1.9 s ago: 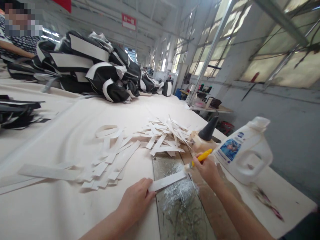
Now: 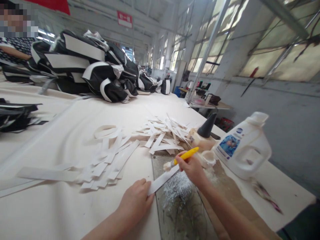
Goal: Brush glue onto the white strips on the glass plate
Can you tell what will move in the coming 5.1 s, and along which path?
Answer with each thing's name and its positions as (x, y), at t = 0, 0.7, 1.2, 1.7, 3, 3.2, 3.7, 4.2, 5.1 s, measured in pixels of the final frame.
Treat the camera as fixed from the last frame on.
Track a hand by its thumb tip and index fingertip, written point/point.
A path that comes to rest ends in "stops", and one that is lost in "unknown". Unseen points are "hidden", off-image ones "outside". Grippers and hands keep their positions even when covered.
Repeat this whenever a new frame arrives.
yellow-handled glue brush: (182, 158) (189, 153) (191, 149) (171, 145) (221, 153) (229, 153) (179, 170) (193, 157) (171, 161)
white strip: (164, 179) (164, 178) (164, 177) (161, 149) hidden hidden hidden hidden hidden
white strip: hidden hidden hidden (115, 147) (168, 177) (168, 177) (163, 180) (167, 177) (164, 166)
left hand: (150, 193)/(150, 194) (150, 192)/(150, 194) (150, 189)/(151, 188) (119, 156)/(110, 155) (148, 191)/(152, 189) (149, 192)/(152, 189) (151, 190)/(154, 189) (151, 189)/(154, 188) (151, 180)/(153, 169)
right hand: (178, 157)/(178, 159) (183, 154)/(183, 157) (185, 147)/(185, 149) (171, 149)/(167, 148) (217, 150)/(219, 159) (223, 152)/(223, 159) (174, 171)/(173, 171) (185, 159)/(184, 160) (167, 162)/(161, 153)

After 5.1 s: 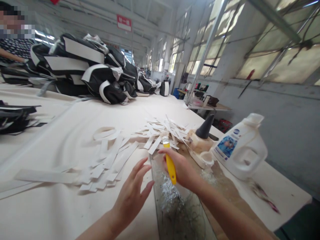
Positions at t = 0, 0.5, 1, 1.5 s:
yellow-handled glue brush: (170, 162) (188, 168) (190, 169) (194, 153)
white strip: (163, 167) (167, 178) (165, 182) (166, 181)
left hand: (150, 180)/(152, 169) (152, 198)/(154, 192) (152, 201)/(152, 197) (150, 196)/(151, 195)
right hand: (166, 163)/(160, 154) (179, 166)/(182, 159) (182, 168)/(178, 164) (186, 154)/(185, 156)

